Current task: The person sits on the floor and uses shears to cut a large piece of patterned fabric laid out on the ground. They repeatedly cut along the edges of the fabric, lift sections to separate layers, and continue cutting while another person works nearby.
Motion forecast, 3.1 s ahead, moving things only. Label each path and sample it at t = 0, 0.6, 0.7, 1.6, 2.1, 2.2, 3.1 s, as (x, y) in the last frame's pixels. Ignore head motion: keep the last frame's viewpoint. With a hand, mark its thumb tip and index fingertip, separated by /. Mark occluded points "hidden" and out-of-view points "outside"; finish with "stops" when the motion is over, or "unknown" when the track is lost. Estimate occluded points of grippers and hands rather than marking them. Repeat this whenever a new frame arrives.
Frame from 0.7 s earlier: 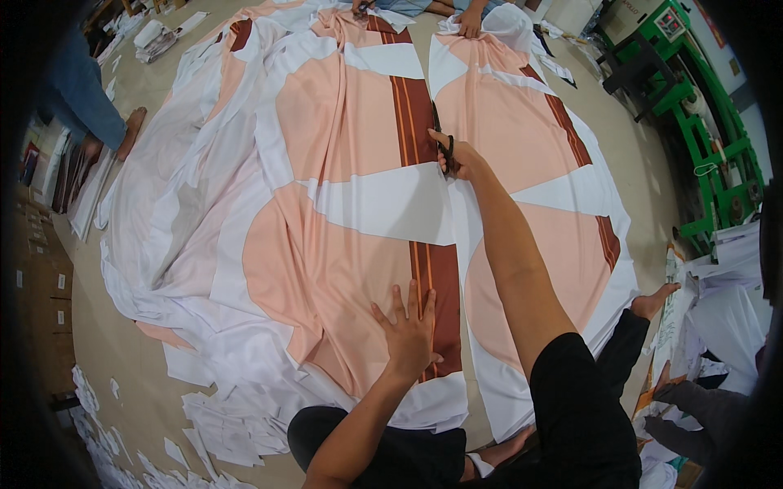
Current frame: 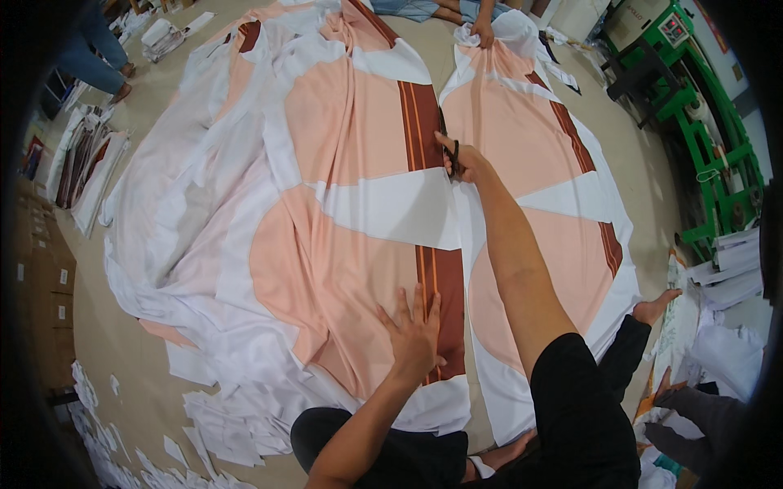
black shears: (448, 144) (513, 297) (549, 379) (606, 392) (626, 395) (616, 391) (618, 388)
large white and peach patterned fabric: (288, 210) (288, 210) (276, 210) (253, 237) stops
smaller white and peach fabric panel with brown stripes: (544, 202) (544, 202) (544, 202) (544, 202) (539, 222) (527, 206) (459, 247)
left hand: (442, 361)/(437, 295) (445, 334)/(433, 292) (452, 364)/(433, 340) (303, 290)/(290, 263) (492, 385)/(495, 373) (453, 364)/(458, 352) (460, 383)/(457, 378)
right hand: (437, 134)/(446, 151) (511, 312)/(517, 331) (543, 387)/(544, 403) (598, 393)/(586, 403) (617, 391)/(606, 403) (608, 387)/(596, 397) (612, 385)/(615, 386)

